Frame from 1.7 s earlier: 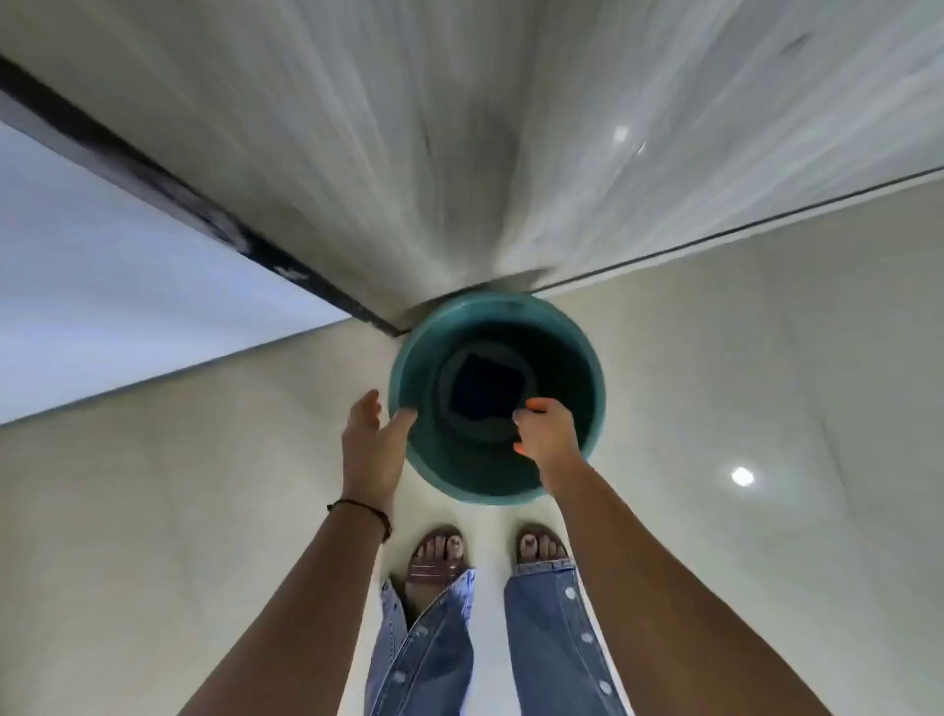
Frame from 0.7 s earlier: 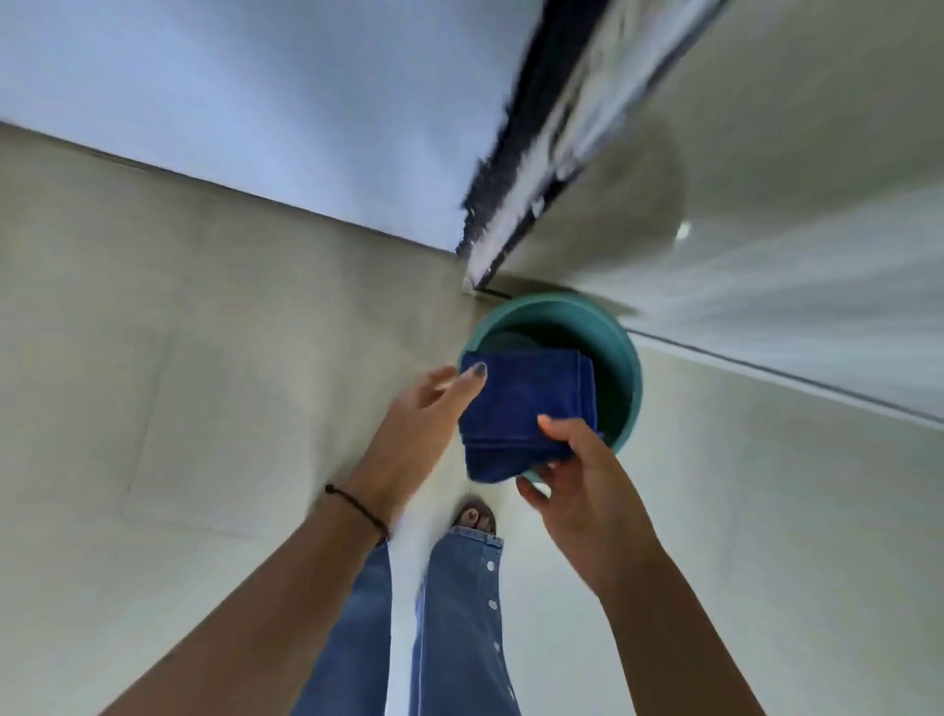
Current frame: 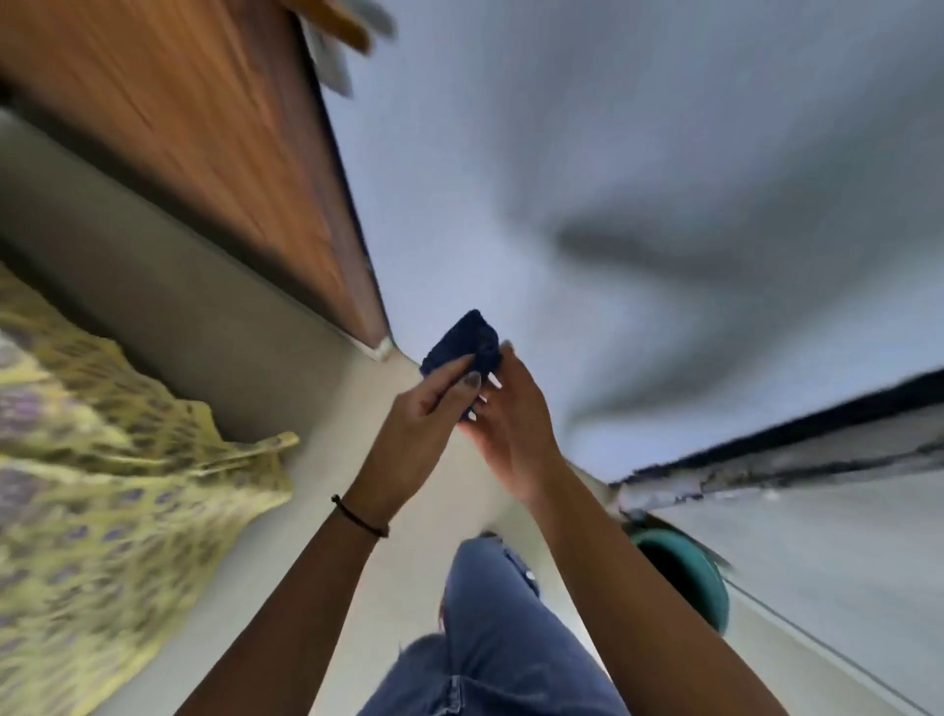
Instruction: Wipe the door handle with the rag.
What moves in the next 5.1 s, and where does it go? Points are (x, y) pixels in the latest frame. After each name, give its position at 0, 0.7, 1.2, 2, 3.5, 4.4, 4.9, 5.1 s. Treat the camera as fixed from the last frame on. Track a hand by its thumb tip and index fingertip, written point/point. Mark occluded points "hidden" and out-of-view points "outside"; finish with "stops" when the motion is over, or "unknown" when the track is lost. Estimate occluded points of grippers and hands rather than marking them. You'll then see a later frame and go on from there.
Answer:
dark blue rag: (465, 347) outside (316, 20) (350, 38) (340, 83) (343, 85) (407, 90) (413, 49)
left hand: (478, 377)/(489, 354) outside outside outside outside outside outside outside
right hand: (497, 348)/(458, 353) outside outside (314, 60)/outside (344, 61)/(362, 46) (343, 65)/(364, 52) (402, 61)/(419, 64) (397, 30)/(426, 30)

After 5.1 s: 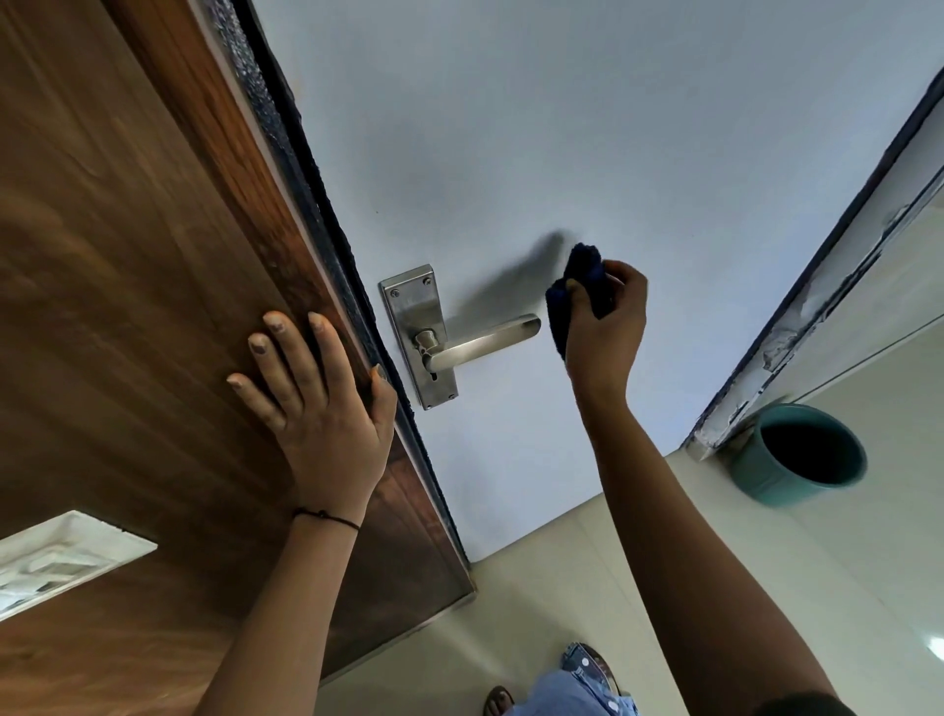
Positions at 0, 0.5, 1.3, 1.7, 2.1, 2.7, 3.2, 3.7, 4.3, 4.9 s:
dark blue rag: (578, 292) (533, 358) (545, 342) (438, 390) (425, 393) (584, 377) (487, 340) (461, 355) (536, 375) (433, 411)
right hand: (580, 289)/(597, 271) (484, 347)/(473, 339) (551, 347)/(527, 313) (446, 393)/(450, 357) (419, 372)/(451, 354) (578, 349)/(595, 367) (400, 357)/(427, 352) (425, 374)/(422, 361) (547, 369)/(554, 345) (431, 409)/(435, 383)

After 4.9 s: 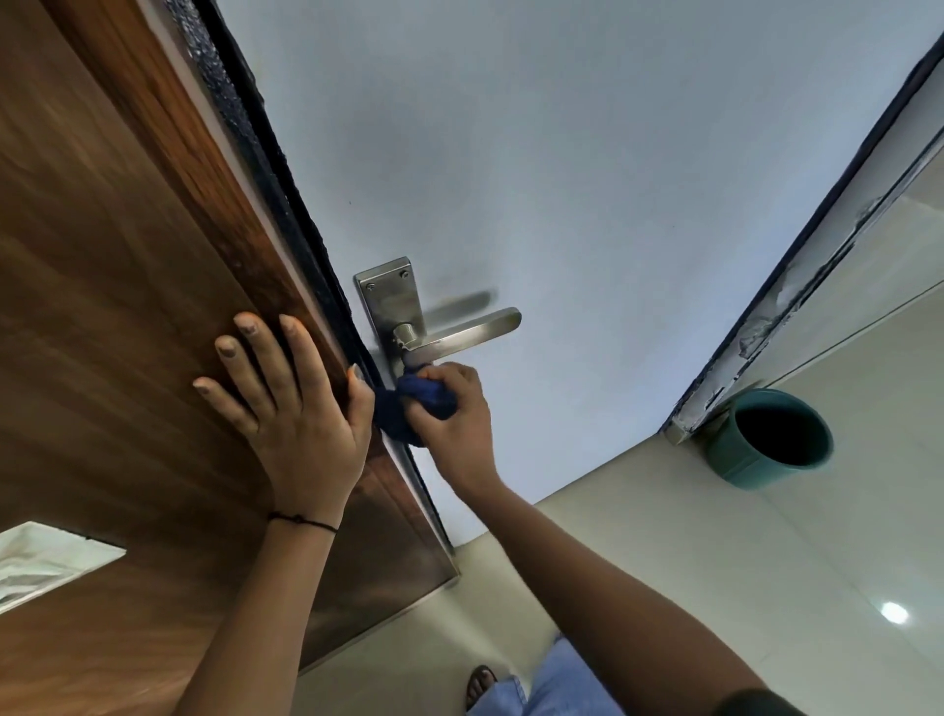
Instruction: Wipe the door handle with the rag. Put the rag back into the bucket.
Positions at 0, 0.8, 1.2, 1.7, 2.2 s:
dark blue rag: (410, 406) outside outside (844, 406) (741, 453)
left hand: (344, 361)/(275, 312) outside outside (829, 402)/(827, 398) (734, 461)/(731, 453)
right hand: (408, 404)/(412, 378) outside outside (862, 410)/(856, 405) (759, 452)/(757, 451)

